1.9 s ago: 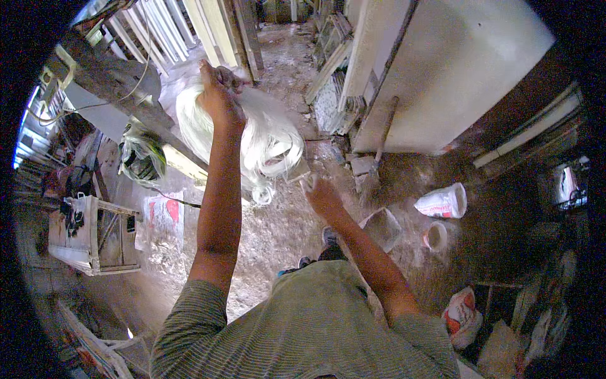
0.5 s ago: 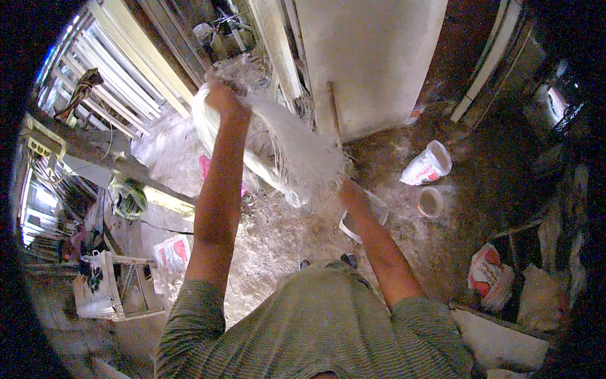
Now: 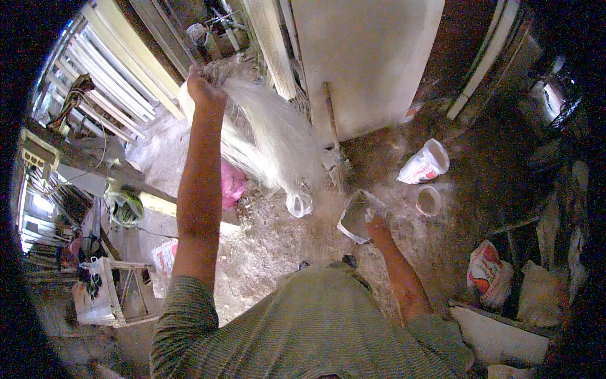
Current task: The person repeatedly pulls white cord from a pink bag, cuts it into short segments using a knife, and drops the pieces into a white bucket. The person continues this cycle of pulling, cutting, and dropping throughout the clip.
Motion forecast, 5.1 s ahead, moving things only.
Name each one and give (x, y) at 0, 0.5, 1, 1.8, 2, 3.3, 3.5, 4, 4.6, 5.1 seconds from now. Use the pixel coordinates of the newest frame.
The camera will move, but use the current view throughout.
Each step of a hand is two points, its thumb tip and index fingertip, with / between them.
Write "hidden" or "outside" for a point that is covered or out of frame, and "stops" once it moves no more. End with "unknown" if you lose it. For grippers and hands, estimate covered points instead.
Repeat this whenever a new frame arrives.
white fiber bundle: (256, 133) (243, 147) (212, 127) (257, 170) (253, 159) (298, 149) (305, 152) (327, 155) (329, 172) (340, 187)
knife with dark blade: (369, 214) (386, 183) (458, 188) hidden hidden (301, 66) (294, 65) (338, 86) (389, 142) (390, 165)
left hand: (194, 67)/(203, 64) (233, 65)/(221, 76) (197, 101)/(183, 113) (250, 130)/(251, 113) (237, 122)/(228, 105) (299, 131)/(304, 135) (308, 131)/(315, 135) (323, 116)/(348, 135) (353, 159)/(346, 163) (354, 177)/(346, 180)
right hand: (369, 221)/(372, 213) (380, 191)/(389, 184) (453, 199)/(457, 193) (271, 137)/(285, 126) (265, 112)/(280, 102) (297, 79)/(297, 78) (332, 76)/(326, 82) (365, 99)/(363, 104) (399, 151)/(403, 147) (393, 174)/(397, 170)

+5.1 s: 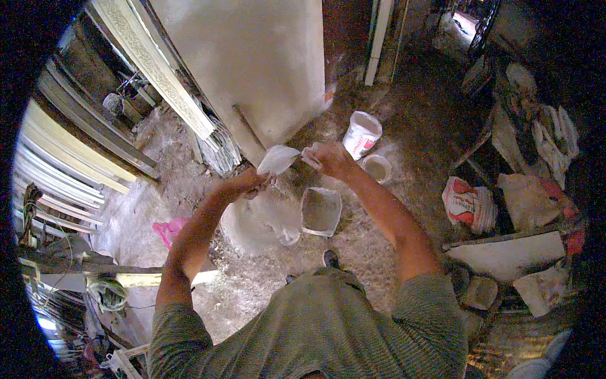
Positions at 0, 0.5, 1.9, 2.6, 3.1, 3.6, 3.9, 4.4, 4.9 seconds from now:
white fiber bundle: (265, 194) (240, 195) (242, 227) (301, 248) (366, 219) (435, 125) (457, 111) (477, 102) (472, 101)
knife with dark blade: (301, 154) (365, 125) (282, 166) (339, 201) (409, 153) (462, 147) hidden hidden hidden
white fiber bundle: hidden hidden hidden hidden hidden hidden (473, 119) (523, 118) hidden
left hand: (273, 180)/(269, 186) (234, 185)/(233, 181) (244, 216)/(229, 210) (322, 266)/(284, 251) (372, 228)/(345, 215) (444, 145)/(435, 144) (466, 127)/(459, 120) (481, 103)/(475, 101) (468, 87)/(469, 90)
right hand: (307, 160)/(310, 155) (356, 128)/(363, 121) (297, 169)/(300, 159) (356, 201)/(360, 191) (421, 185)/(420, 180) (468, 166)/(460, 147) (480, 135)/(477, 127) (517, 122)/(519, 119) (503, 126)/(507, 122)

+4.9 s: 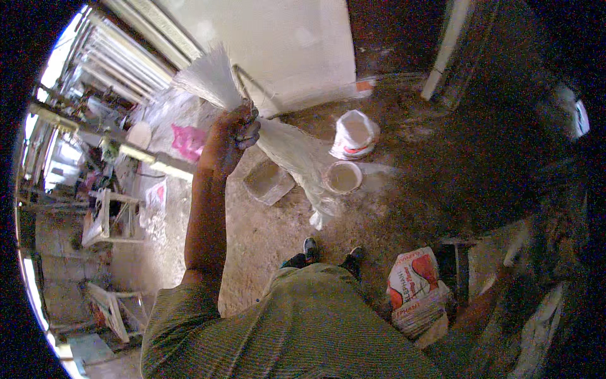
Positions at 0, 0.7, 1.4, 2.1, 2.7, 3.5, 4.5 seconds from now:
white fiber bundle: (265, 135) (189, 116) (178, 119) (187, 117) (177, 130) (185, 136) (179, 140)
knife with dark blade: hidden (226, 112) (172, 89) (202, 69) (192, 93) (180, 83) (173, 70)
left hand: (244, 109)/(243, 115) (189, 123)/(198, 121) (157, 155)/(167, 152) (181, 116)/(183, 111) (163, 121)/(166, 117) (183, 122)/(182, 116) (177, 119)/(181, 123)
right hand: (511, 246)/(524, 247) (213, 156)/(226, 133) (184, 110)/(184, 93) (193, 85)/(202, 72) (186, 118)/(190, 107) (174, 99)/(176, 97) (176, 94)/(182, 85)

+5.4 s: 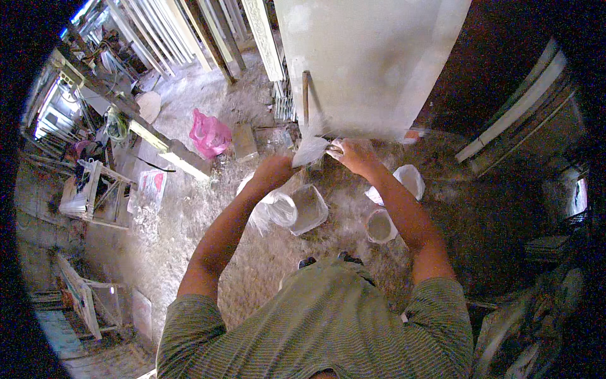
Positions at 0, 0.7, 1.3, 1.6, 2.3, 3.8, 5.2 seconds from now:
white fiber bundle: (284, 180) (260, 160) (274, 181) (279, 178) (281, 158) (300, 152) (253, 141)
knife with dark blade: (327, 144) (337, 147) (327, 128) (313, 166) (324, 124) hidden (293, 102)
left hand: (303, 169)/(291, 167) (255, 159)/(249, 143) (257, 139)/(276, 148) (251, 149)/(274, 154) (268, 166)/(268, 164) (278, 119)/(281, 104) (210, 153)/(215, 148)
right hand: (330, 152)/(336, 147) (350, 162)/(354, 153) (325, 154)/(330, 158) (283, 202)/(303, 179) (308, 152)/(325, 144) (513, 314)/(519, 312) (299, 134)/(305, 114)

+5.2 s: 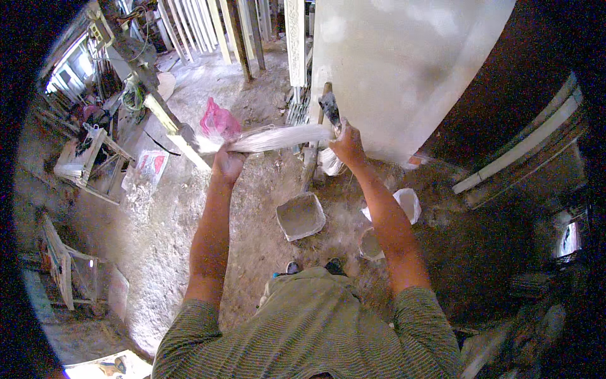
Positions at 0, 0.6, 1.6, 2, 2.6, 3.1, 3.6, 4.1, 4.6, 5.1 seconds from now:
white fiber bundle: (284, 138) (319, 129) (299, 121) (288, 128) (284, 135) (282, 137) (282, 144) (290, 158) (294, 155) (288, 163)
knife with dark blade: (330, 110) (326, 95) (349, 89) (341, 83) (294, 102) (291, 98) (284, 103) (305, 101) (320, 99) (335, 125)
left hand: (238, 141)/(243, 137) (283, 148)/(276, 138) (286, 115)/(286, 120) (262, 119)/(276, 129) (272, 133)/(272, 130) (250, 135)/(273, 141) (265, 133)/(274, 136) (295, 150)/(290, 142) (309, 155)/(310, 144) (308, 151)/(304, 153)
right hand: (330, 142)/(339, 124) (339, 129)/(346, 107) (334, 128)/(358, 87) (330, 124)/(340, 89) (296, 142)/(309, 114) (291, 140)/(302, 106) (288, 134)/(296, 114) (289, 125)/(297, 114) (302, 123)/(301, 116) (347, 139)/(352, 127)

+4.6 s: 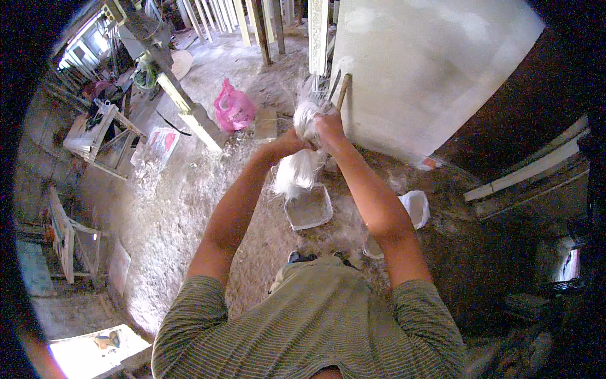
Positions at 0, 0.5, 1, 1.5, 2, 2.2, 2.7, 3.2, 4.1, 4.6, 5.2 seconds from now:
white fiber bundle: (301, 147) (294, 155) (323, 146) (327, 159) (307, 142) (317, 143) (291, 143) (279, 137) (267, 152) (276, 158) (278, 148)
knife with dark blade: (333, 90) (345, 121) (354, 137) (363, 155) (387, 128) (351, 126) (365, 151) (326, 135) (345, 90) (342, 85) (274, 131)
left hand: (316, 149)/(319, 137) (316, 145)/(312, 146) (334, 149)/(322, 147) (333, 160)/(329, 158) (310, 126)/(315, 137) (307, 115)/(320, 131) (279, 112)/(285, 120) (256, 108)/(275, 110) (264, 129)/(266, 133) (274, 133)/(280, 138) (276, 140)/(292, 136)
right hand: (313, 115)/(312, 106) (357, 137)/(364, 125) (354, 143)/(365, 143) (365, 160)/(374, 159) (370, 150)/(373, 146) (331, 146)/(337, 139) (353, 147)/(353, 148) (335, 141)/(334, 140) (344, 109)/(349, 111) (327, 107)/(335, 106) (282, 153)/(287, 134)

